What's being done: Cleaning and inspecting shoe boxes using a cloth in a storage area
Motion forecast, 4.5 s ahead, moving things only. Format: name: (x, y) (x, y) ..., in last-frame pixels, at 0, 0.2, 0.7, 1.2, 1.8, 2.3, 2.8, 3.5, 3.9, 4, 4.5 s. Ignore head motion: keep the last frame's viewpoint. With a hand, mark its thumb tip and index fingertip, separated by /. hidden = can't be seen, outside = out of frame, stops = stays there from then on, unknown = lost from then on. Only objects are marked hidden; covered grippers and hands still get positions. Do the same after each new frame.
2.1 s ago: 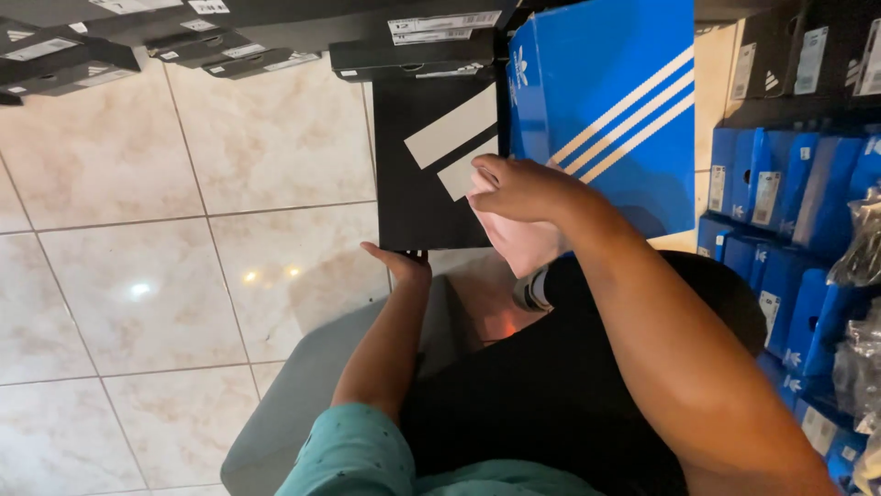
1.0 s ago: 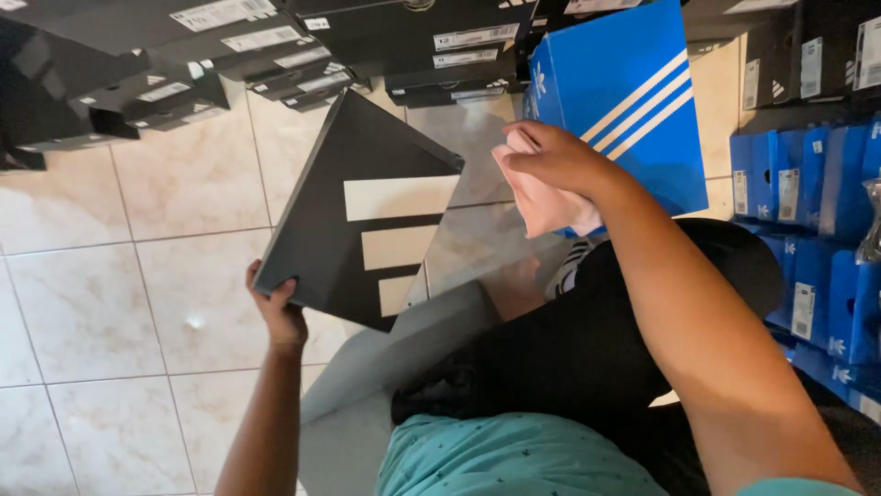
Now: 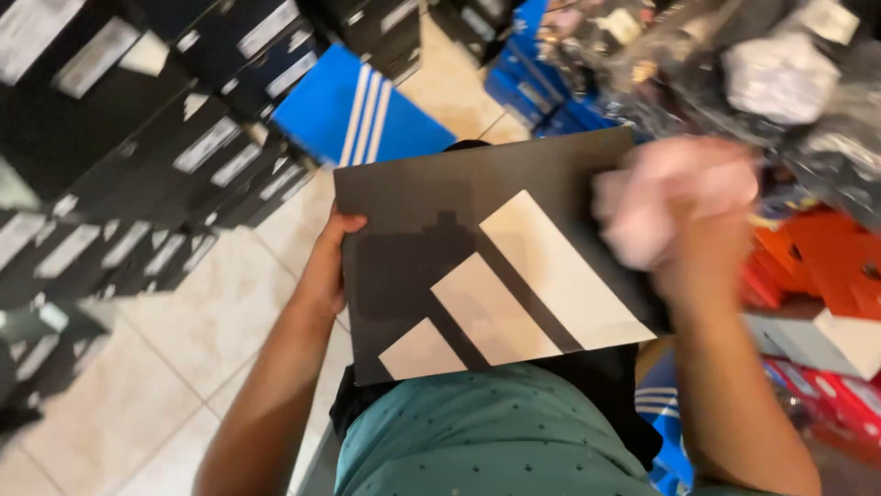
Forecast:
black Adidas shoe box: (496, 255) (506, 264) (532, 262) (499, 241) (525, 274) (517, 274) (524, 273) (515, 289) (527, 293) (533, 292) (522, 271)
pink cleaning cloth: (668, 193) (670, 270) (551, 276) (473, 316) (526, 201) (614, 183) (621, 201) (401, 191) (636, 177) (692, 206) (683, 293)
left hand: (357, 226)/(366, 188) (383, 228)/(393, 194) (400, 228)/(395, 183) (389, 242)/(411, 195) (402, 235)/(377, 182) (404, 228)/(388, 181) (398, 233)/(398, 182) (399, 235)/(386, 192) (395, 248)/(395, 194) (406, 246)/(407, 191) (392, 240)/(376, 180)
right hand: (665, 198)/(677, 160) (567, 355)/(541, 312) (569, 362)/(529, 334) (487, 338)/(487, 319) (479, 273)/(463, 251) (551, 262)/(529, 238) (634, 208)/(621, 151) (383, 183)/(399, 177) (575, 181)/(544, 183) (658, 177)/(637, 171) (633, 373)/(607, 344)

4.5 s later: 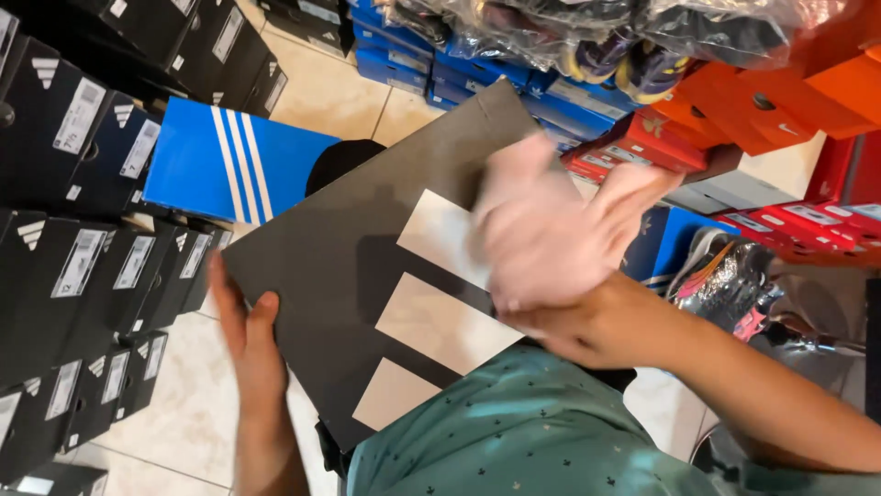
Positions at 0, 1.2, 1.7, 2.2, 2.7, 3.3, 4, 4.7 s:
black Adidas shoe box: (420, 269) (337, 242) (299, 216) (277, 240) (277, 224) (398, 232) (415, 253) (424, 232)
pink cleaning cloth: (557, 227) (331, 24) outside (310, 227) (356, 200) (737, 89) (443, 110) (530, 318)
left hand: (270, 307)/(223, 257) outside outside outside outside (356, 420)/(364, 351) (329, 205)/(301, 205) (261, 274)/(281, 230)
right hand: (549, 324)/(513, 309) (347, 56)/outside outside (378, 208)/(337, 206) (392, 186)/(357, 161) (820, 121)/(811, 114) (428, 216)/(408, 175) (512, 293)/(510, 294)

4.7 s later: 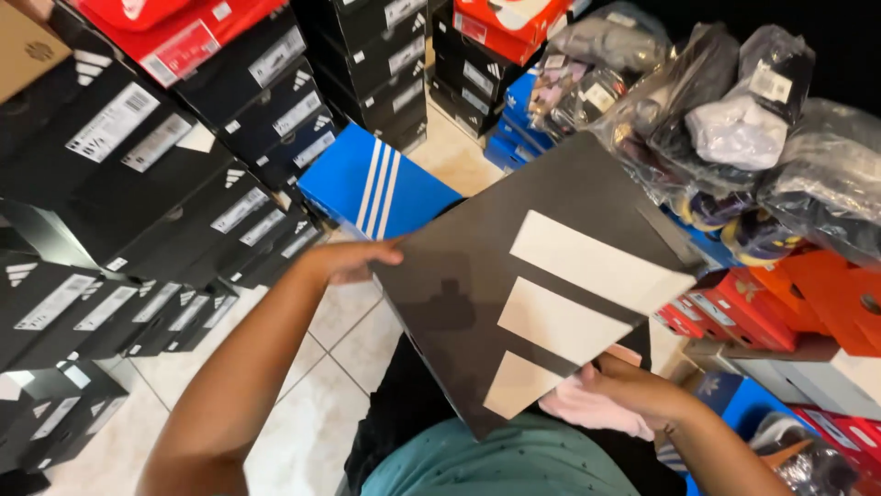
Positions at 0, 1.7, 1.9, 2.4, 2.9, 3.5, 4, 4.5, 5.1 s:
black Adidas shoe box: (530, 282) hidden outside outside outside hidden hidden hidden hidden
pink cleaning cloth: (592, 402) (504, 144) (497, 151) (492, 145) (497, 150) (499, 156) (490, 170) (504, 162) (552, 192)
right hand: (586, 370)/(577, 371) (498, 122)/(498, 112) (493, 129)/(492, 117) (494, 125)/(489, 118) (492, 127)/(490, 119) (500, 137)/(494, 130) (479, 144)/(476, 134) (497, 138)/(493, 129) (568, 190)/(567, 159)

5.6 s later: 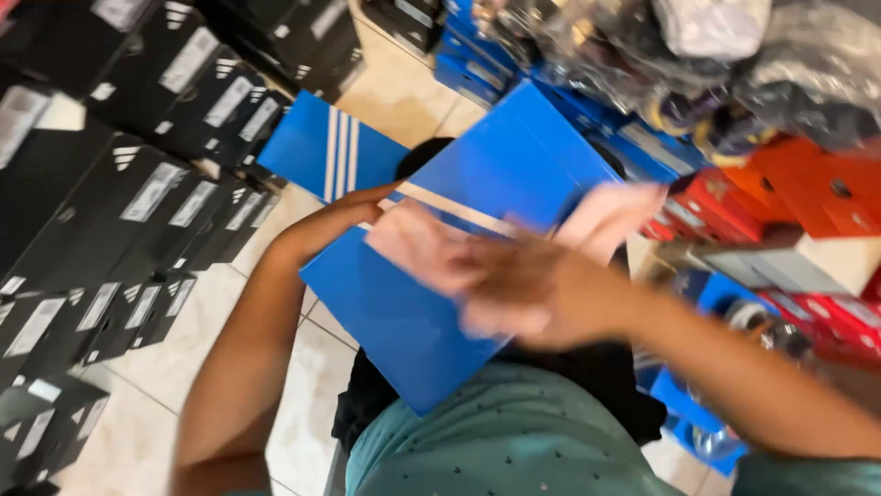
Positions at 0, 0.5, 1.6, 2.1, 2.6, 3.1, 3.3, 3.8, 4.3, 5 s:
pink cleaning cloth: (509, 255) (559, 262) (598, 128) (640, 155) (513, 333) (598, 290) (572, 306) (489, 300) (446, 283) (587, 116)
blue Adidas shoe box: (461, 248) (488, 250) (458, 225) (488, 216) (451, 198) (509, 258) (515, 254) (536, 248) (498, 251) (476, 272)
left hand: (379, 215)/(404, 189) (417, 219)/(431, 191) (387, 157)/(395, 190) (417, 170)/(416, 164) (377, 150)/(379, 152) (467, 177)/(464, 169) (473, 175)/(470, 176) (444, 177)/(452, 125) (410, 277)/(405, 253) (548, 128)/(538, 148)
right hand: (505, 320)/(472, 286) (538, 333)/(503, 310) (566, 217)/(614, 162) (583, 173)/(589, 143) (525, 381)/(494, 367) (502, 280)/(478, 230) (498, 356)/(452, 344) (478, 268)/(460, 155) (575, 182)/(602, 122) (558, 205)/(580, 152)

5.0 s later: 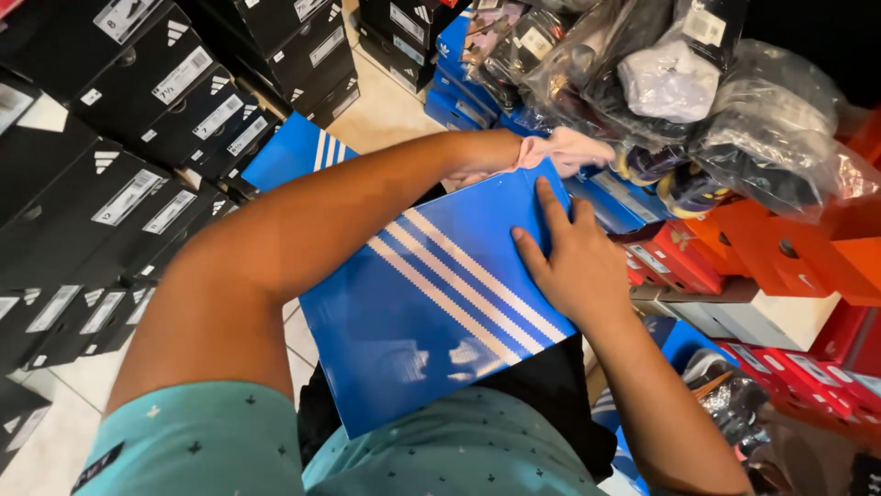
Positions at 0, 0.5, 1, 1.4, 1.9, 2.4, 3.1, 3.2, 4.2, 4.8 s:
pink cleaning cloth: (551, 152) (316, 249) (313, 244) (334, 221) (300, 209) (545, 128) (650, 176) (639, 162) (434, 97) (426, 137)
blue Adidas shoe box: (438, 296) (450, 290) (493, 292) (521, 290) (523, 276) (502, 194) (485, 194) (480, 199) (494, 202) (490, 205)
left hand: (514, 161)/(505, 178) (299, 253)/(314, 248) (337, 281)/(325, 242) (336, 242)/(346, 216) (293, 219)/(304, 211) (487, 152)/(532, 123) (677, 171)/(691, 159) (676, 173)/(677, 158) (445, 107)/(451, 104) (416, 116)/(432, 109)
right hand: (518, 235)/(540, 186) (529, 235)/(555, 182) (624, 305)/(634, 241) (676, 279)/(662, 226) (645, 251)/(633, 200) (608, 217)/(634, 170) (601, 223)/(616, 187) (601, 224)/(621, 183) (604, 217)/(620, 179) (595, 220)/(612, 185)

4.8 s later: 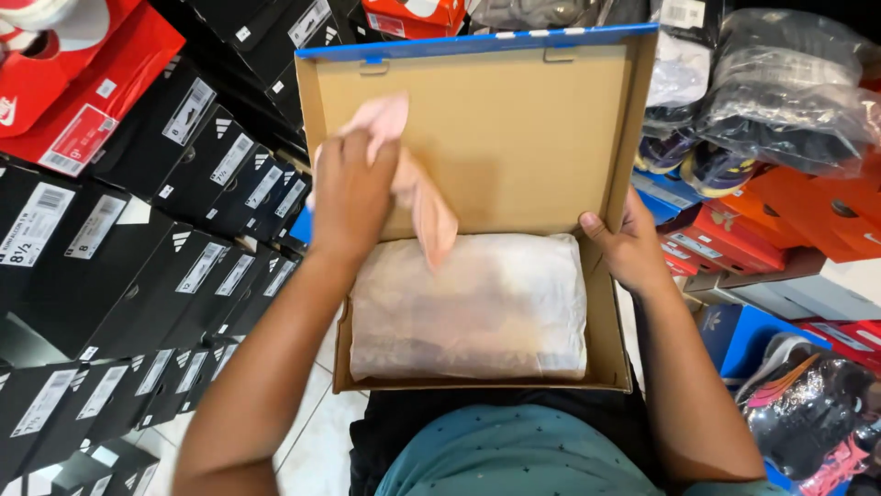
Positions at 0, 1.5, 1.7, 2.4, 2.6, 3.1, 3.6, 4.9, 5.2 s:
pink cleaning cloth: (399, 172) (566, 298) (500, 271) (539, 371) (697, 225) (668, 328) (676, 298) (440, 193) (361, 234)
blue Adidas shoe box: (478, 220) (459, 314) (475, 303) (481, 300) (482, 316) (497, 306) (495, 261) (338, 288) (298, 323)
left hand: (386, 156)/(399, 147) (442, 393)/(448, 329) (398, 335)/(385, 285) (361, 337)/(365, 290) (360, 351)/(361, 297) (353, 339)/(358, 279) (270, 342)/(298, 282) (260, 376)/(257, 355) (271, 413)/(266, 403)
right hand: (582, 216)/(591, 179) (572, 325)/(567, 303) (505, 341)/(480, 302) (564, 380)/(539, 366) (687, 266)/(677, 260) (643, 301)/(631, 295) (670, 270)/(660, 264) (418, 205)/(424, 198) (294, 243)/(324, 221)

